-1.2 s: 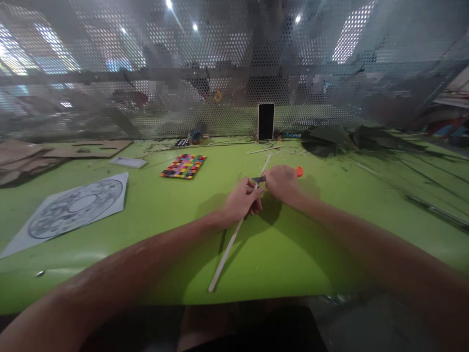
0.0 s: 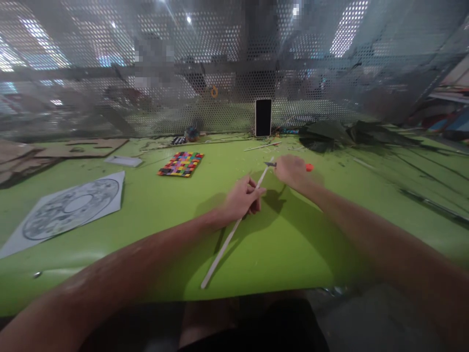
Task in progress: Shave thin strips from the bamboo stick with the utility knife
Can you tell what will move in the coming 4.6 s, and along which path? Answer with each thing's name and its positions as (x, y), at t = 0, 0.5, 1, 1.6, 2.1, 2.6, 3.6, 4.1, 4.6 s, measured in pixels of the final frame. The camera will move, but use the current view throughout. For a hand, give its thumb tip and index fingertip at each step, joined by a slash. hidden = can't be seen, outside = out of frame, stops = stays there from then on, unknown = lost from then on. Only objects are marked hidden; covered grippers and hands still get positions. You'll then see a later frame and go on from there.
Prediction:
orange and black utility knife: (289, 165) (277, 172) (289, 166) (275, 171) (291, 164) (288, 165) (282, 168) (283, 167) (291, 164)
left hand: (264, 189)/(259, 192) (263, 186)/(256, 189) (263, 190)/(258, 193) (260, 182)/(258, 188) (266, 191)/(262, 195) (264, 190)/(263, 176) (263, 186)/(263, 172) (263, 184)/(264, 173) (266, 187)/(267, 176)
right hand: (277, 168)/(278, 169) (269, 173)/(269, 176) (276, 165)/(280, 167) (265, 173)/(264, 178) (277, 164)/(279, 168) unknown

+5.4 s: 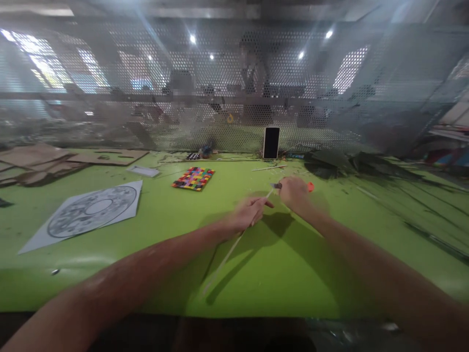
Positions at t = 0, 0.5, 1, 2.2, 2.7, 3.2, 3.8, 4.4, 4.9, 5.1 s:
orange and black utility knife: (293, 187) (283, 191) (283, 193) (294, 188) (284, 191) (286, 190) (286, 189) (289, 188) (292, 187) (292, 186)
right hand: (281, 187)/(280, 191) (273, 194)/(274, 197) (272, 195)/(273, 199) (281, 187)/(282, 191) (274, 192)/(273, 197) (275, 191)/(273, 195) (278, 189)/(276, 193) (279, 189)/(278, 190) (283, 187)/(281, 188) (283, 186)/(282, 187)

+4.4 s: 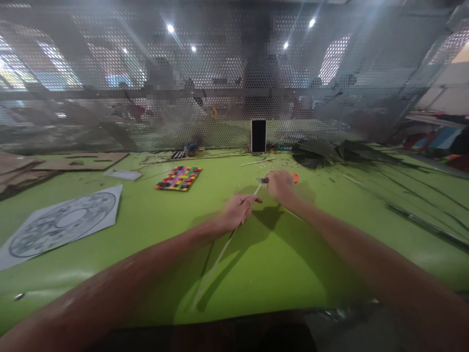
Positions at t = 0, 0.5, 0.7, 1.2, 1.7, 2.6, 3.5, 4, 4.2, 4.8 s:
long bamboo stick: (231, 237) (230, 236) (230, 236) (231, 234) (232, 229) (205, 194) (202, 197) (201, 199) (201, 199) hidden
orange and black utility knife: (278, 180) (282, 178) (282, 178) (288, 175) (299, 173) hidden hidden hidden hidden hidden
left hand: (255, 196)/(261, 204) (255, 196)/(260, 205) (255, 196)/(261, 206) (256, 197)/(263, 207) (254, 194)/(262, 204) (226, 180)/(227, 168) (244, 176)/(244, 176) (244, 178)/(244, 178) (244, 181)/(245, 181) (241, 176)/(244, 176)
right hand: (269, 181)/(268, 183) (273, 179)/(272, 181) (273, 179)/(272, 179) (277, 175)/(277, 177) (285, 168)/(287, 171) (268, 173)/(267, 173) (254, 170)/(252, 170) (248, 176)/(247, 176) (245, 176)/(245, 175) (243, 179)/(241, 175)

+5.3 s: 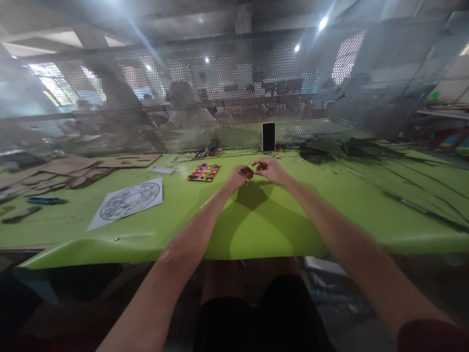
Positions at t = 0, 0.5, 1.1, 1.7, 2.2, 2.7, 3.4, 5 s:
right hand: (255, 173)/(251, 167) (255, 174)/(252, 174) (257, 175)/(251, 176) (256, 175)/(254, 177) (257, 174)/(255, 176) (256, 174)/(255, 176) (256, 174)/(255, 173) (254, 177)/(251, 174)

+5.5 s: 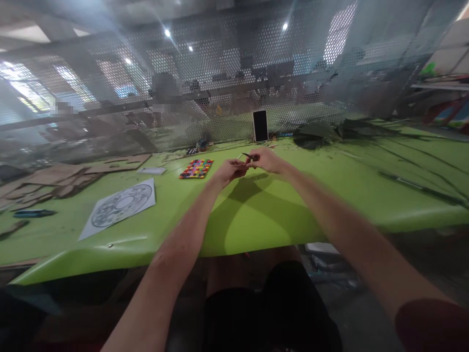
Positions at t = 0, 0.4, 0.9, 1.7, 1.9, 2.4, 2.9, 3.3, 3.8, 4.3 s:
small thin bamboo sliver: (243, 163) (243, 161) (244, 158) (244, 156) stops
left hand: (249, 167)/(244, 166) (248, 162)/(243, 162) (251, 160)/(244, 159) (252, 162)/(246, 158) (252, 160)/(246, 158) stops
right hand: (246, 166)/(246, 166) (245, 161)/(248, 163) (246, 159)/(252, 159) (248, 160)/(253, 162) (250, 159)/(253, 160) (247, 155)/(247, 155) (246, 155)/(246, 157) (248, 155)/(251, 153) stops

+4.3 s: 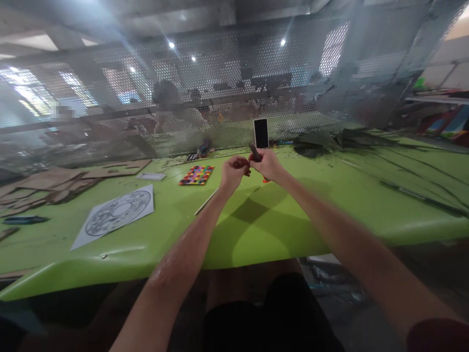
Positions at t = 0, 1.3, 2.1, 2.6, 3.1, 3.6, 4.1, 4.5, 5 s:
left hand: (251, 165)/(247, 163) (246, 160)/(244, 158) (243, 159)/(242, 157) (245, 159)/(244, 159) (246, 159)/(244, 158) (244, 157)/(242, 159) (245, 158)/(243, 160) (248, 158)/(245, 160) (249, 160)/(246, 159)

